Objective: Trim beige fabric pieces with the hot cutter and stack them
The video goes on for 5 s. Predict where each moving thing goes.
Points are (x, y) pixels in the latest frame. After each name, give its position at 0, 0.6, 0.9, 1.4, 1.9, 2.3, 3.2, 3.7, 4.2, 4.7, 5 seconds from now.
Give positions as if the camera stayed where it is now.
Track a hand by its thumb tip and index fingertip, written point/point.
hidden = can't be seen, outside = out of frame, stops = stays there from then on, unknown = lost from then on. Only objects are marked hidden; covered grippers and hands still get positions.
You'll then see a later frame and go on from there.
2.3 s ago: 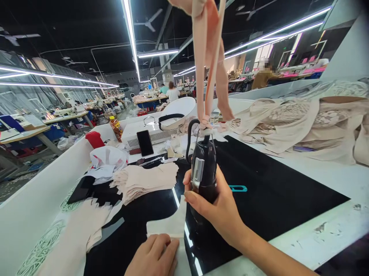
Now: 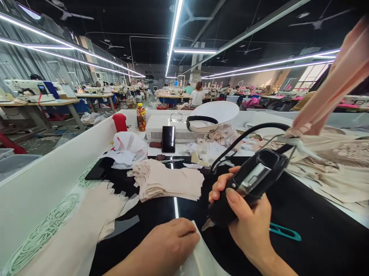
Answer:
black handheld hot cutter: (249, 184) (244, 187) (246, 188) (257, 196) (256, 198) (279, 204) (272, 208) (264, 206) (339, 241) (351, 249) (334, 242)
beige fabric piece: (199, 259) (200, 261) (202, 264) (202, 267) (202, 270) (208, 271) (203, 271) (204, 271) (200, 263) (187, 254) (180, 248)
left hand: (194, 241)/(204, 245) (193, 244)/(206, 246) (192, 243)/(204, 248) (190, 245)/(200, 250) (191, 248)/(199, 250) (204, 263)/(208, 260) (206, 272)/(210, 264) (207, 272)/(212, 265) (215, 274)/(220, 268) outside/(223, 271) outside/(216, 271)
right hand: (225, 184)/(231, 175) (220, 186)/(227, 177) (222, 188)/(230, 180) (231, 196)/(236, 185) (227, 199)/(234, 186) (247, 201)/(251, 189) (239, 210)/(244, 193) (234, 205)/(240, 191) (289, 238)/(287, 212) (286, 244)/(309, 248) (280, 245)/(312, 251)

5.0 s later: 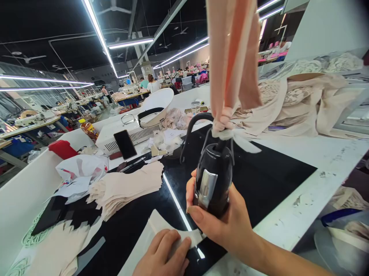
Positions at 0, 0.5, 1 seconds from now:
black handheld hot cutter: (212, 182) (196, 178) (193, 176)
right hand: (184, 204)/(203, 195) (168, 200)/(189, 187) (168, 199)/(184, 189)

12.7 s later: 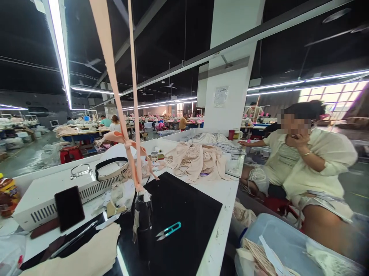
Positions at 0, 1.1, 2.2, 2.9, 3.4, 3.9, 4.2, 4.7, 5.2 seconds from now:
black handheld hot cutter: (144, 216) (144, 216) (144, 216) (128, 246) (131, 273) outside stops

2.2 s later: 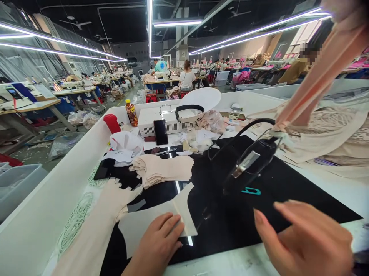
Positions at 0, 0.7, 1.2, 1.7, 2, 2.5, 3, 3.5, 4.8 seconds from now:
black handheld hot cutter: (249, 166) (239, 180) (249, 204) (242, 207) (242, 206) (243, 206) (241, 205) stops
beige fabric piece: (156, 222) (162, 224) stops
left hand: (179, 236)/(185, 226) (196, 236)/(197, 236) (200, 232)/(202, 239) (200, 229)/(201, 236) (200, 232)/(197, 233) (203, 233)/(201, 236) (202, 233)/(201, 236) (198, 234)/(202, 236) (197, 237)/(203, 236)
right hand: (249, 206)/(270, 202) (211, 186)/(226, 164) (226, 217)/(235, 183) (223, 217)/(232, 185) (222, 218)/(232, 187) (221, 218)/(231, 188) (221, 217)/(230, 187) (223, 216)/(230, 187) (221, 211)/(231, 184)

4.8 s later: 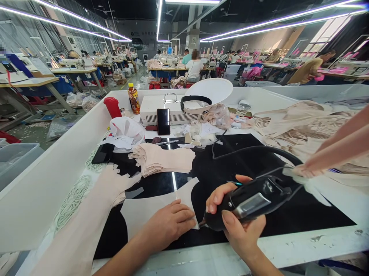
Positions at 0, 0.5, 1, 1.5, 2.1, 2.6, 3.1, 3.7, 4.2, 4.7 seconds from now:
black handheld hot cutter: (250, 202) (251, 201) (247, 201) (257, 179) (244, 178) (245, 178) (248, 179) stops
beige fabric piece: (159, 212) (159, 212) (159, 212) (157, 225) (156, 221) (156, 219) (154, 223) stops
left hand: (191, 226)/(197, 226) (191, 226)/(197, 225) (191, 225)/(197, 223) (187, 242)/(190, 241) (193, 210)/(192, 209) (191, 202)/(197, 200) (196, 204)/(196, 208) (195, 199)/(196, 207) (197, 203)/(199, 209) (197, 202)/(198, 210)
right hand: (224, 206)/(237, 180) (223, 206)/(236, 180) (218, 206)/(232, 182) (228, 179)/(252, 162) (216, 180)/(233, 173) (219, 180)/(236, 176) (218, 182)/(238, 165) stops

